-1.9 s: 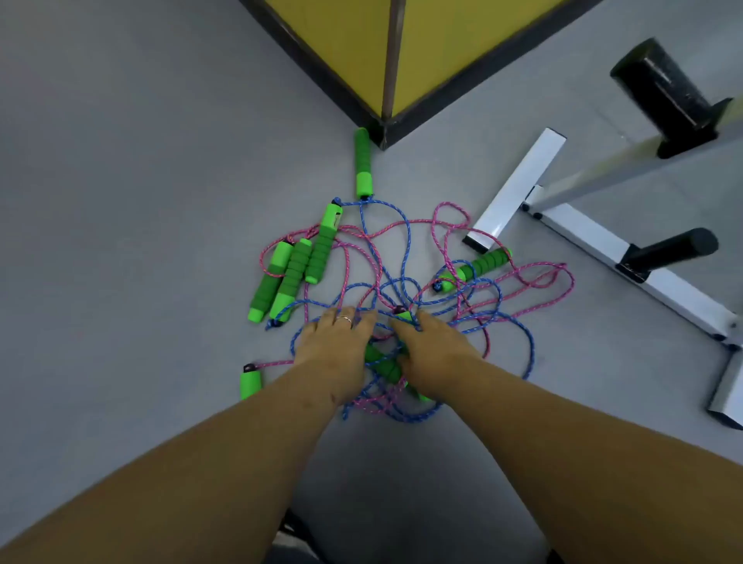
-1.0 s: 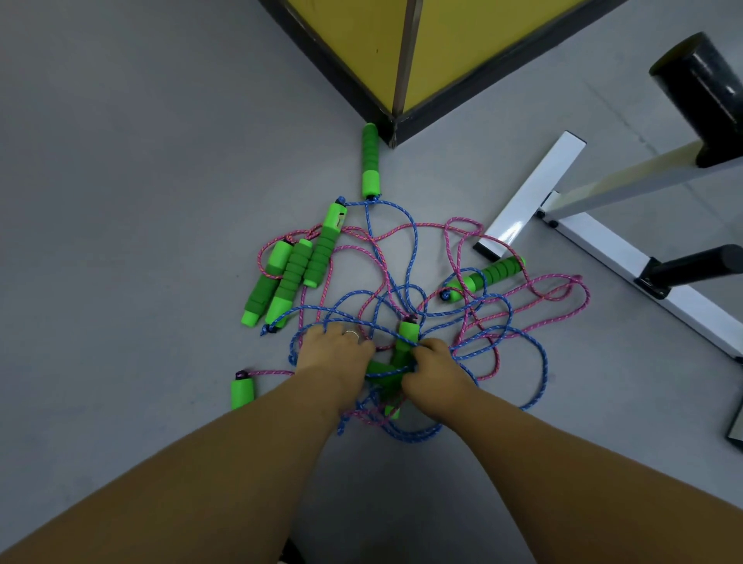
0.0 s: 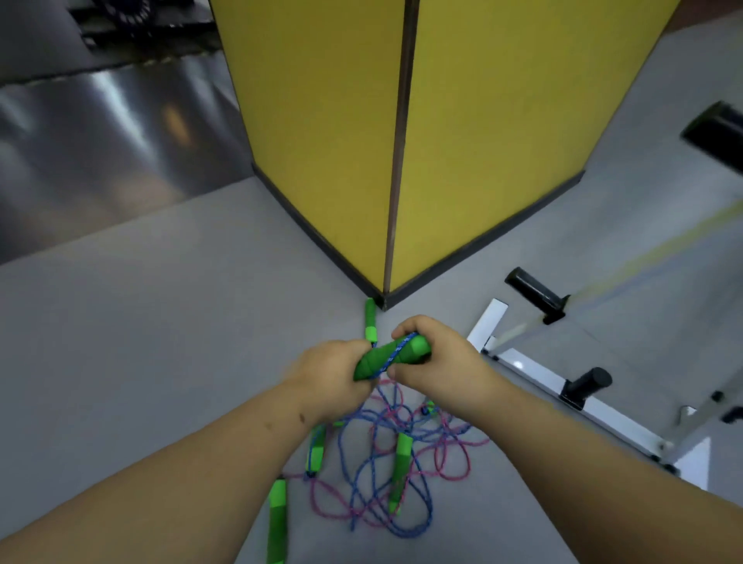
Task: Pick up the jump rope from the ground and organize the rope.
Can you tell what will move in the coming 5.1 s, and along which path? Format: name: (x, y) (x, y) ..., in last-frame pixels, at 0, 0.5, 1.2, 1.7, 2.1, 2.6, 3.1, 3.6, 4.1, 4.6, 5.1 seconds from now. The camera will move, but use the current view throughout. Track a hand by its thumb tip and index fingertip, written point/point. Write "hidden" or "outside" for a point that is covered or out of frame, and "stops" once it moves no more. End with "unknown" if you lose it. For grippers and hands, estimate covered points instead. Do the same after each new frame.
pink jump rope with green handles: (389, 356) (465, 48) hidden hidden hidden hidden hidden hidden hidden hidden hidden
blue jump rope with green handles: (392, 424) (511, 388) (443, 366) stops
left hand: (377, 376)/(364, 371) (378, 226)/(383, 172) unknown
right hand: (392, 371)/(395, 343) (673, 43)/(678, 45) outside/(553, 95) unknown

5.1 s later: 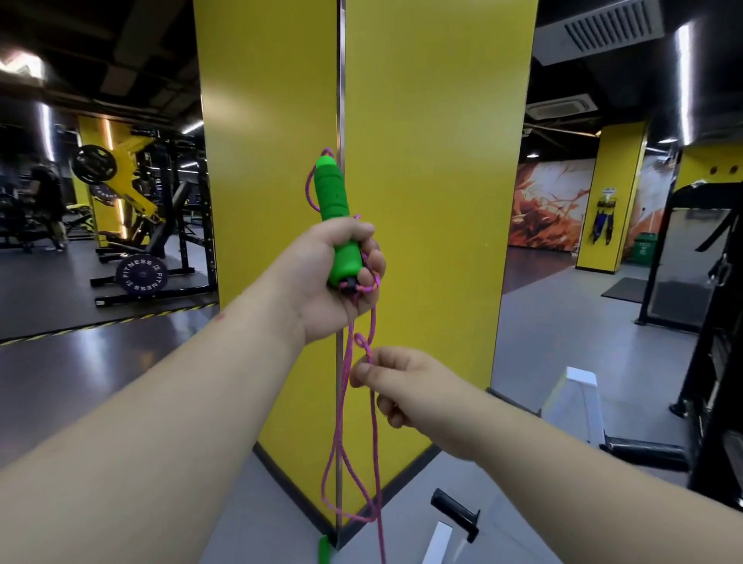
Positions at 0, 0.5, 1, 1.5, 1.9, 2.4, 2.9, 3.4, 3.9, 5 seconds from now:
pink jump rope with green handles: (338, 221) (313, 281) (319, 244) (345, 299) (325, 236) (359, 336) (350, 326) (374, 297) (394, 273) (446, 280)
left hand: (376, 236)/(369, 246) (347, 305)/(352, 294) (355, 244)/(346, 257) (379, 321)/(381, 306) (362, 235)/(353, 244) (395, 319)/(395, 310) (363, 237)/(354, 248) (384, 276)/(385, 248) (392, 228)/(404, 238) (410, 255)/(385, 265)
right hand: (354, 377)/(352, 382) (389, 227)/(367, 236) (361, 334)/(356, 328) (374, 213)/(356, 216) (352, 357)/(341, 351) (385, 195)/(371, 201) (355, 380)/(349, 339) (383, 306)/(360, 266) (418, 285)/(420, 246) (524, 255)/(478, 247)

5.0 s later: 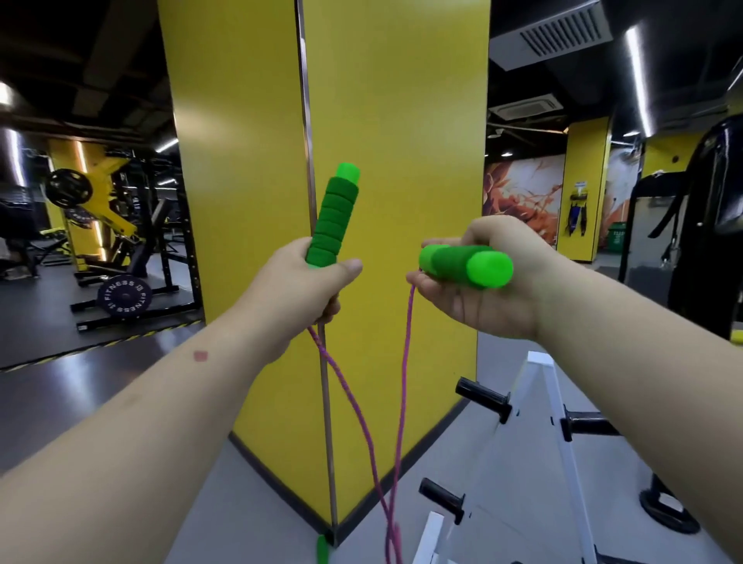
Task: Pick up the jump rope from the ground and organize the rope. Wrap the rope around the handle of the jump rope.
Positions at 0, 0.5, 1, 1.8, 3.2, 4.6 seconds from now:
pink jump rope with green handles: (389, 279) (391, 249) (369, 250) (390, 279) (375, 341) (383, 302)
left hand: (357, 261)/(338, 270) (401, 286)/(395, 246) (389, 260)/(386, 240) (317, 298)/(374, 219) (328, 338)/(343, 328) (337, 339)/(357, 327)
right hand: (448, 255)/(416, 250) (402, 243)/(380, 286) (402, 239)/(395, 270) (407, 328)/(403, 280) (354, 280)/(372, 293) (397, 367)/(403, 393)

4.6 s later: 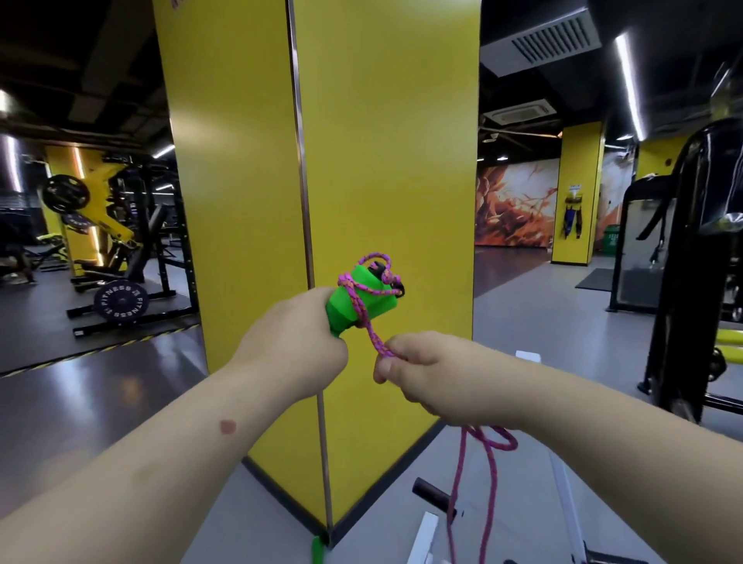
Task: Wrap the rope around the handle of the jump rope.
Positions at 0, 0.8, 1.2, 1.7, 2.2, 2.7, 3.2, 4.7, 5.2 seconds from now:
pink jump rope with green handles: (365, 300) (332, 306) (336, 274) (366, 284) (335, 300) (391, 347) (309, 283) (314, 261) (278, 268)
left hand: (322, 336)/(340, 324) (274, 314)/(293, 304) (279, 283)/(296, 265) (311, 291)/(332, 269) (288, 319)/(300, 306) (344, 376)/(360, 369) (287, 314)/(296, 290) (337, 305)/(324, 266) (294, 311)/(285, 271)
right hand: (377, 361)/(383, 385) (491, 347)/(443, 362) (504, 431)/(488, 456) (408, 427)/(406, 406) (358, 374)/(379, 392) (390, 336)/(398, 338) (367, 330)/(380, 346) (357, 286)/(357, 317) (427, 287)/(448, 279)

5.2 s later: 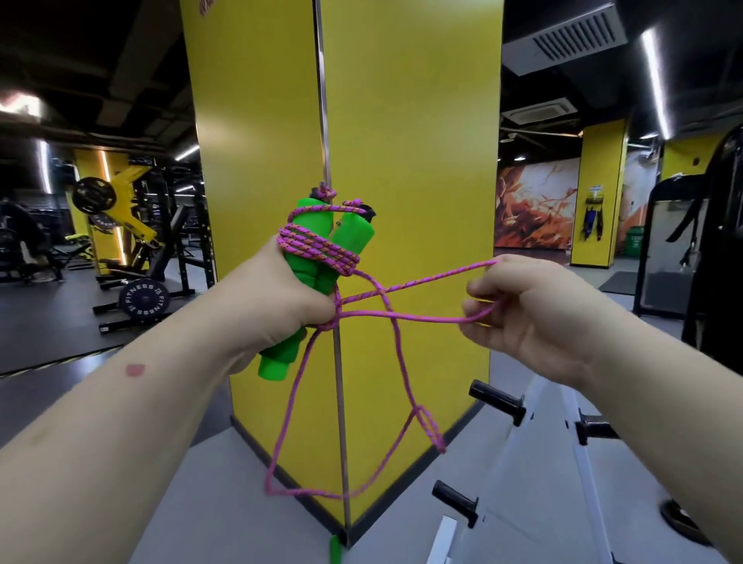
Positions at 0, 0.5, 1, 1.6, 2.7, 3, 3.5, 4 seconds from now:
pink jump rope with green handles: (319, 267) (276, 258) (295, 262) (301, 272) (313, 248) (313, 274) (301, 284) (301, 266)
left hand: (334, 310)/(324, 271) (291, 301)/(284, 268) (309, 308)/(300, 270) (313, 316)/(304, 275) (332, 304)/(327, 275) (323, 320)/(316, 291) (322, 336)/(331, 317) (332, 305)/(338, 292)
right hand: (467, 288)/(491, 280) (511, 264)/(527, 288) (488, 285)/(477, 286) (487, 280)/(487, 301) (359, 298)/(348, 306) (418, 247)/(401, 251) (411, 277)/(409, 269) (347, 294)/(348, 300)

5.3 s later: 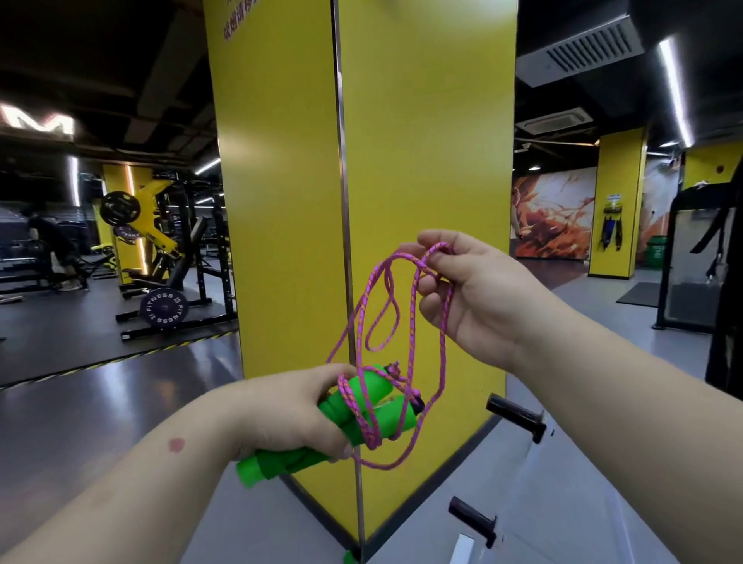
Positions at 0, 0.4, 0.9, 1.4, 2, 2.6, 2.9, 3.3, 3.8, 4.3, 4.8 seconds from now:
pink jump rope with green handles: (360, 419) (357, 400) (351, 440) (371, 415) (372, 425) (382, 428) (342, 383) (356, 324) (404, 290) (410, 278) (395, 284)
left hand: (347, 456)/(375, 390) (369, 359)/(350, 303) (280, 244)/(294, 245) (384, 265)/(396, 281) (340, 227)/(346, 205) (367, 299)/(384, 310) (300, 236)/(317, 235) (277, 260)/(291, 256) (351, 343)/(338, 366) (356, 307)/(372, 312) (428, 291)/(408, 248)
right hand: (426, 258)/(416, 242) (383, 225)/(367, 205) (413, 235)/(360, 199) (395, 218)/(355, 188) (348, 295)/(350, 300) (393, 248)/(383, 242) (344, 305)/(380, 275) (378, 294)/(391, 285) (384, 251)/(392, 218) (399, 214)/(413, 191) (362, 243)/(368, 215)

